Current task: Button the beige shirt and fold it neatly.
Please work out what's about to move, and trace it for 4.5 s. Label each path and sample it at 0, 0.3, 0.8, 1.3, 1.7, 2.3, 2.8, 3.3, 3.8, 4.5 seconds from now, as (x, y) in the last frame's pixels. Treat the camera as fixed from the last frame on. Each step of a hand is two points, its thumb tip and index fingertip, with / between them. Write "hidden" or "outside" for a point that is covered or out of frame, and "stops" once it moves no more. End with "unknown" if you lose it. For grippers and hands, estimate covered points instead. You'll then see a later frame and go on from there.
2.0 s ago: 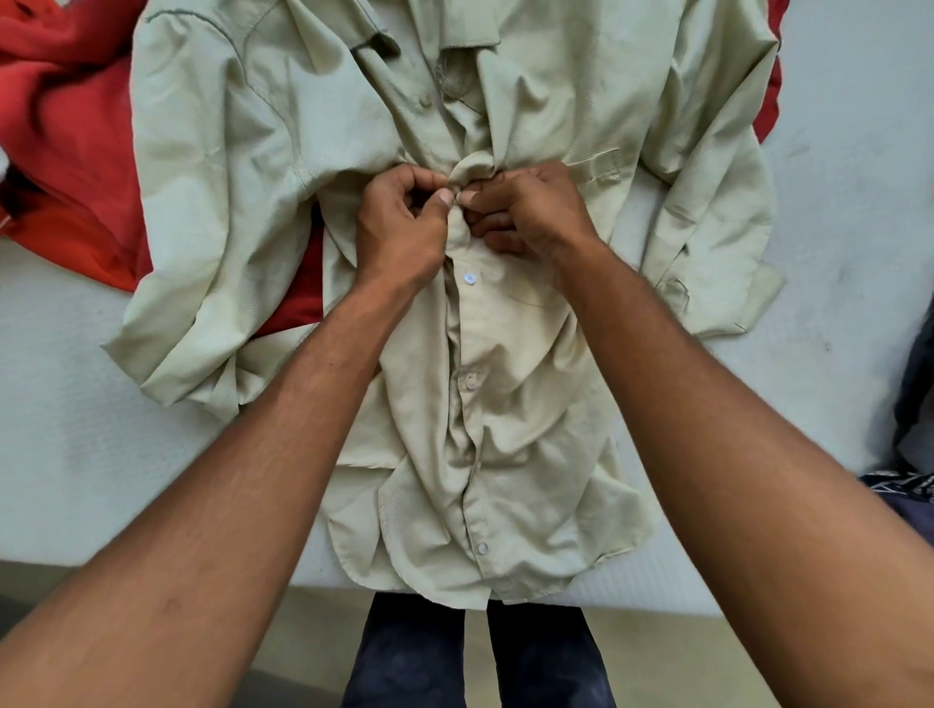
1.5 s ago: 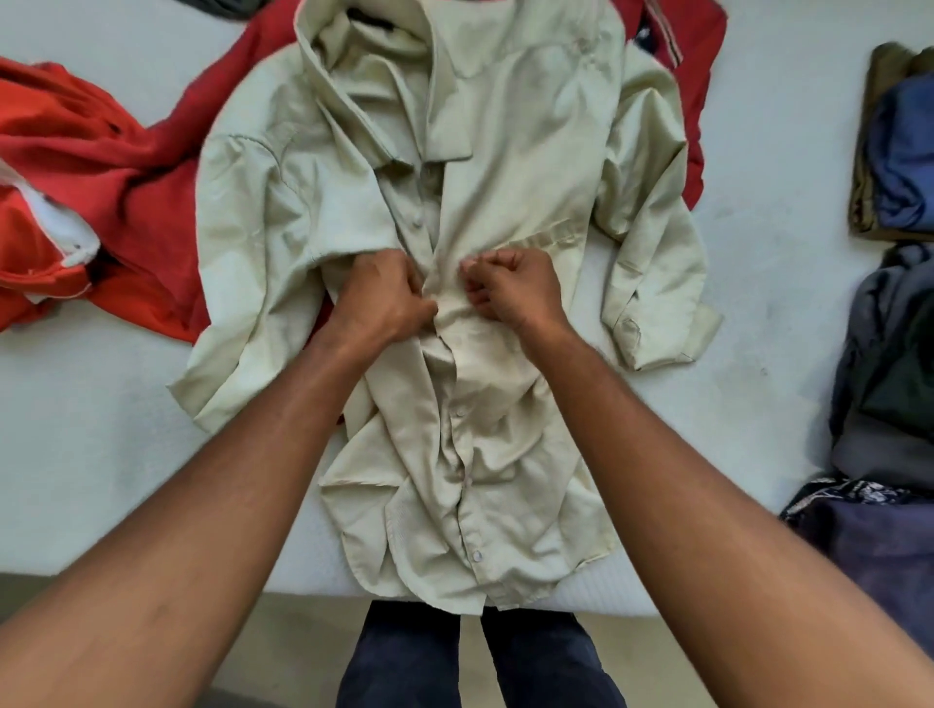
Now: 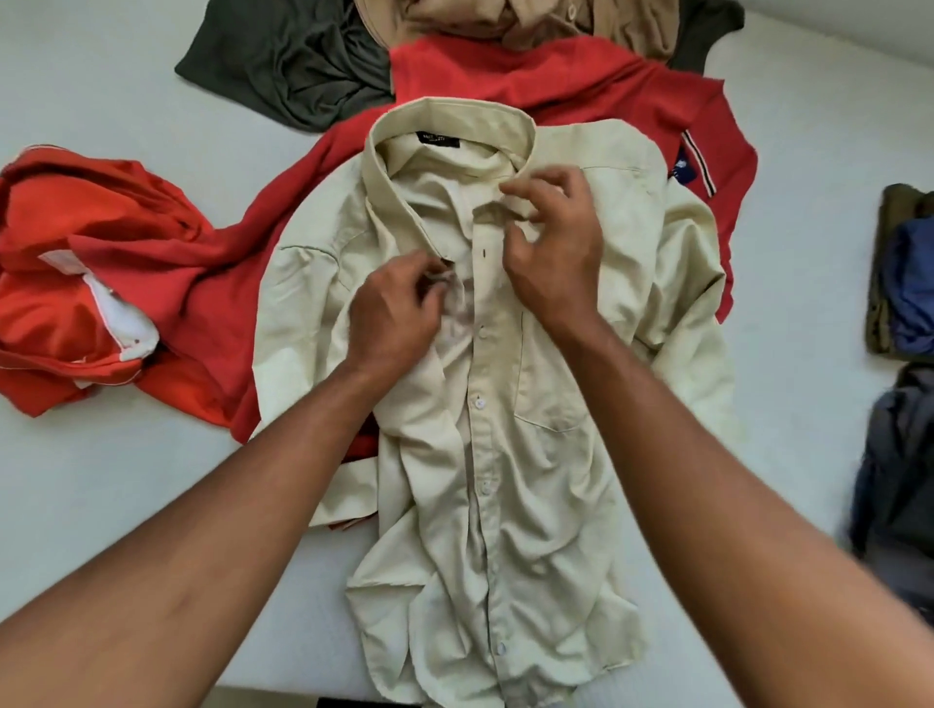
left hand: (440, 276)/(439, 264) (445, 278)/(431, 264) (460, 274)/(453, 261) (461, 266)/(457, 269) (460, 269)/(462, 271) (462, 266)/(465, 266) (465, 267)/(467, 272) (466, 284)/(463, 288) (432, 260)/(441, 224) (434, 206)/(447, 218)
right hand: (515, 231)/(506, 199) (448, 278)/(472, 265) (485, 271)/(482, 258) (478, 275)/(476, 271) (470, 270)/(472, 265) (470, 275)/(467, 270) (461, 278)/(463, 281) (473, 299)/(473, 298) (474, 233)/(461, 188) (497, 236)/(486, 237)

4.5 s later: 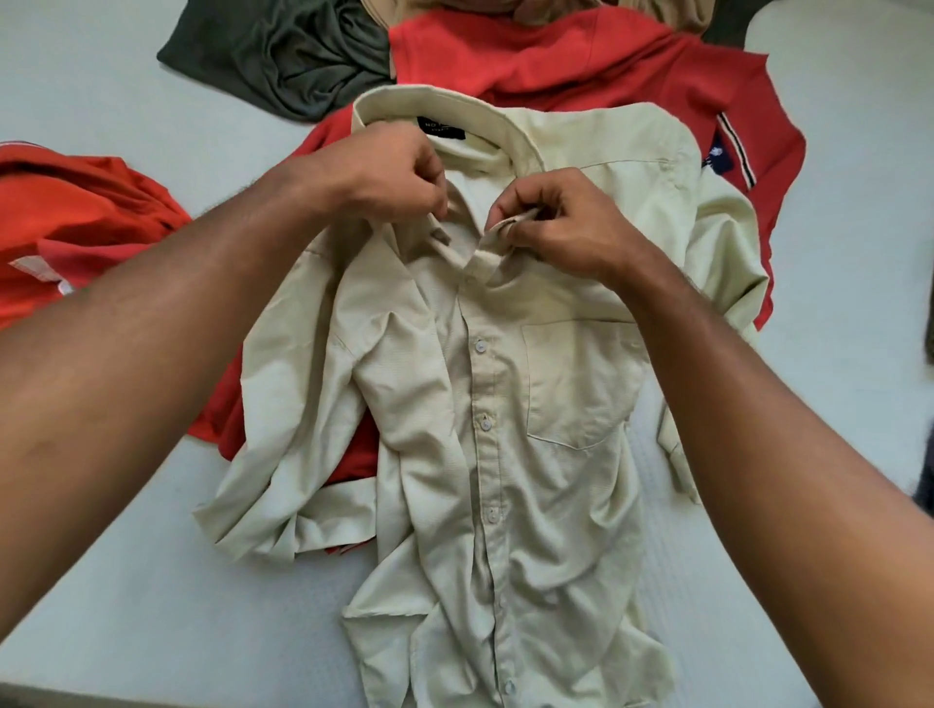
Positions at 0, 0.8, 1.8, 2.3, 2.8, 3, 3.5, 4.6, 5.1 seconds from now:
left hand: (437, 203)/(451, 216) (455, 187)/(454, 206) (463, 223)/(470, 213) (458, 214)/(471, 192) (476, 205)/(474, 209) (472, 211)/(470, 218) (479, 210)/(474, 207) (473, 220)/(478, 214) (475, 219)/(483, 215)
right hand: (507, 236)/(495, 237) (476, 209)/(470, 199) (474, 228)/(479, 220) (470, 232)/(486, 203) (499, 210)/(506, 207) (501, 206)/(511, 220) (526, 240)/(542, 220) (482, 226)/(494, 210) (493, 234)/(495, 214)

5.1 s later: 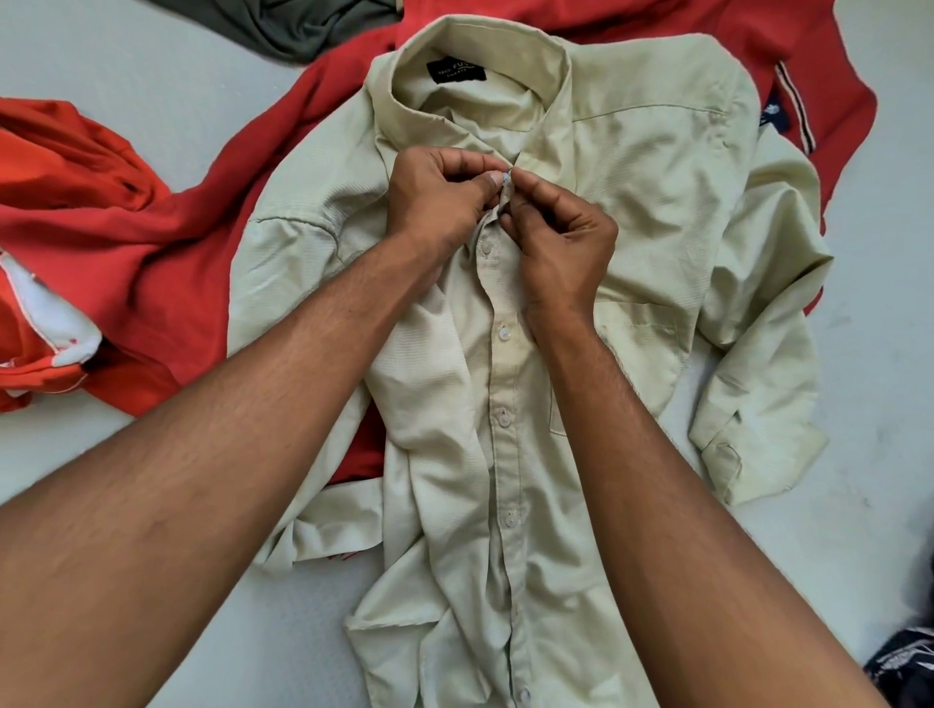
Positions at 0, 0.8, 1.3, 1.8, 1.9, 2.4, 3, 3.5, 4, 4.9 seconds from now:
beige button-up shirt: (504, 382) (504, 379) (504, 380) (505, 380) (504, 380) (504, 383) (505, 385) (575, 456) outside hidden
left hand: (495, 185)/(505, 179) (510, 180)/(514, 188) (495, 190)/(506, 185) (487, 195)/(491, 182) (485, 193)/(490, 181) (461, 184)/(452, 164) (373, 99)/(323, 65) outside unknown
right hand: (515, 203)/(518, 179) (515, 208)/(527, 162) (507, 203)/(520, 185) (497, 195)/(512, 182) (496, 195)/(508, 181) (509, 182)/(506, 177) (647, 64)/(648, 53) outside outside unknown

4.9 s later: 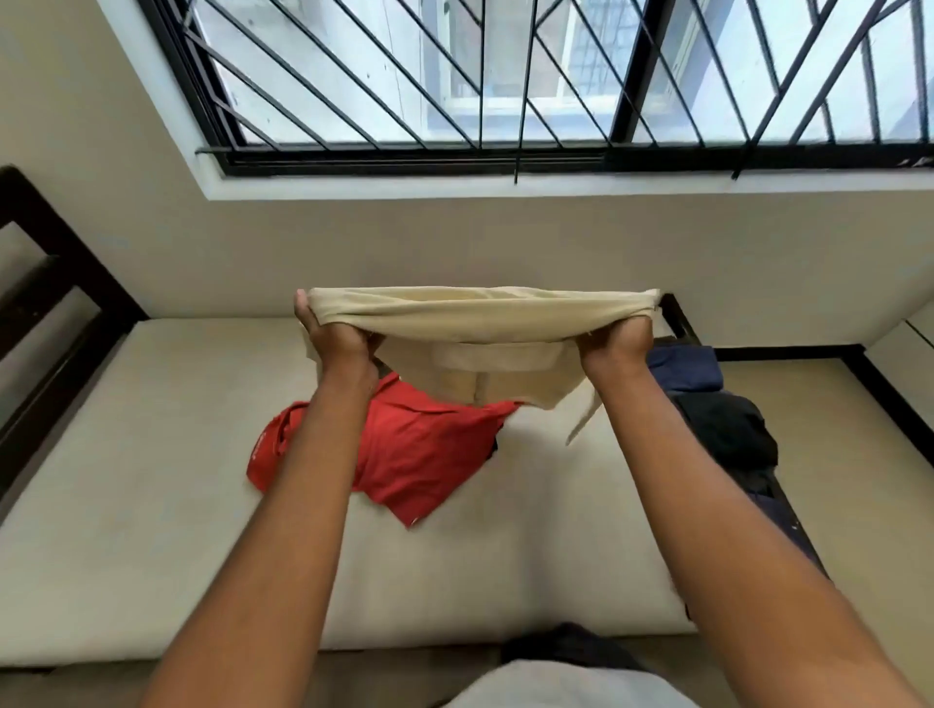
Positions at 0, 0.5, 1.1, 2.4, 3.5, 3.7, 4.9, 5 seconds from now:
beige button-up shirt: (479, 347) (502, 366) (481, 423) (478, 443) (478, 458) (478, 460) (473, 428) (473, 428)
left hand: (310, 288)/(345, 283) (334, 275)/(333, 274) (448, 426)/(436, 416) (418, 529)/(411, 503) (451, 553)/(454, 525) (481, 564)/(477, 529) (377, 502)/(373, 498) (365, 496)/(347, 489)
right hand: (654, 291)/(606, 283) (691, 286)/(671, 287) (545, 420)/(549, 417) (554, 544)/(545, 527) (557, 542)/(555, 533) (580, 548)/(580, 546) (464, 487)/(459, 486) (431, 459)/(425, 458)

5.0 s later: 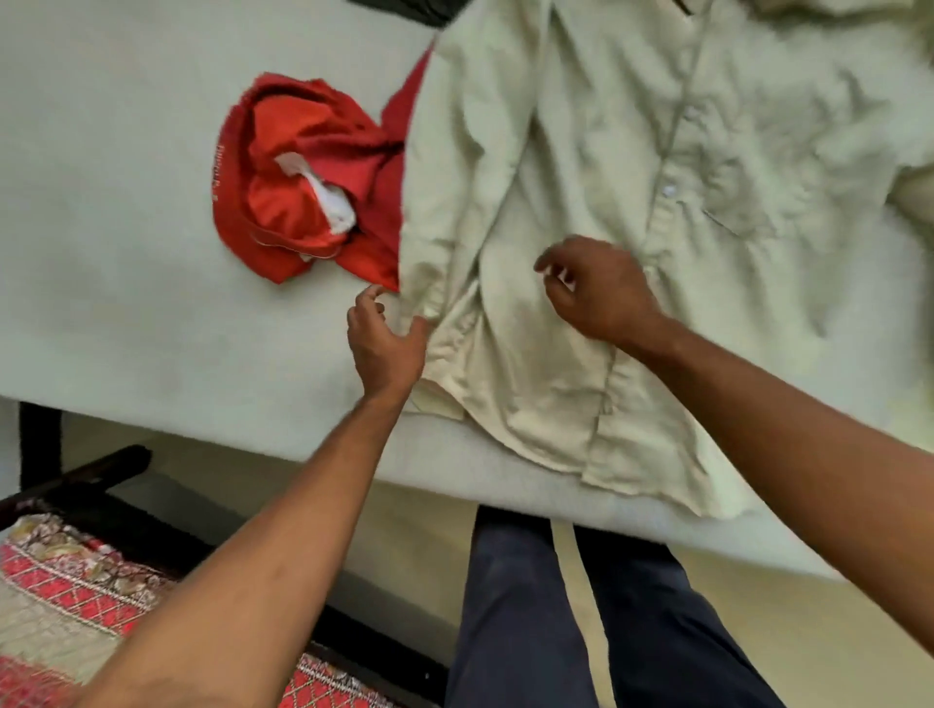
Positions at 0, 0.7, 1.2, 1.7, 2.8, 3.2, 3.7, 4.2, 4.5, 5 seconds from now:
beige button-up shirt: (664, 219) (634, 224) (671, 223) (680, 223) (691, 211) (749, 220) (704, 220) (668, 215) (669, 216) (677, 202)
left hand: (417, 321)/(386, 298) (325, 287)/(333, 310) (501, 306)/(494, 282) (587, 358)/(572, 347) (742, 368)/(731, 355) (862, 411)/(851, 365) (731, 402)/(741, 386) (596, 364)/(595, 352) (573, 378)/(584, 345) (746, 252)/(747, 227)
right hand: (550, 286)/(538, 276) (425, 265)/(480, 217) (558, 275)/(554, 264) (809, 355)/(819, 342) outside (903, 367)/(924, 368) (676, 313)/(694, 279) (620, 381)/(600, 354) (631, 398)/(621, 381) (806, 336)/(842, 334)

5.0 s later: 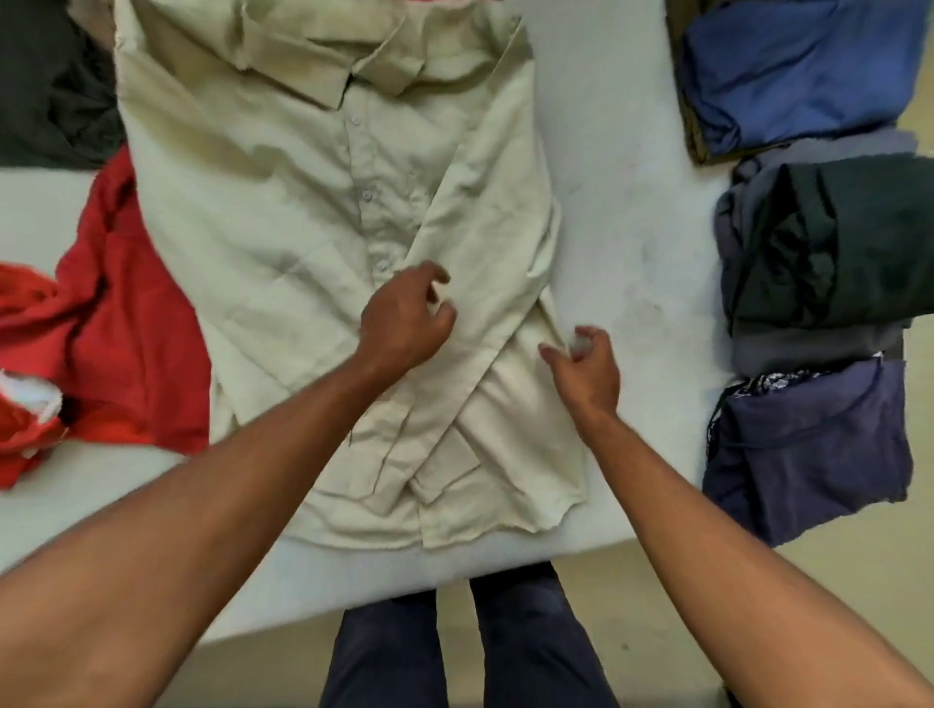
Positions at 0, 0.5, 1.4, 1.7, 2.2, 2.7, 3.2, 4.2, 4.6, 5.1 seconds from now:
beige button-up shirt: (372, 277) (403, 277) (316, 270) (278, 282) (265, 304) (265, 337) (268, 360) (300, 386) (301, 376) (310, 488)
left hand: (449, 302)/(446, 277) (527, 140)/(486, 97) (248, 50)/(271, 37) (118, 88)/(137, 65) (253, 304)/(261, 242) (258, 488)/(206, 446) (233, 477)/(224, 470) (315, 520)/(302, 488) (305, 486)/(288, 470) (351, 677)/(352, 651)
right hand: (542, 345)/(575, 330) (521, 392)/(542, 369) (274, 463)/(296, 380) (199, 504)/(196, 411) (300, 436)/(298, 399) (335, 463)/(372, 425) (344, 456)/(368, 435) (386, 498)/(400, 480) (368, 475)/(384, 443) (444, 634)/(445, 578)

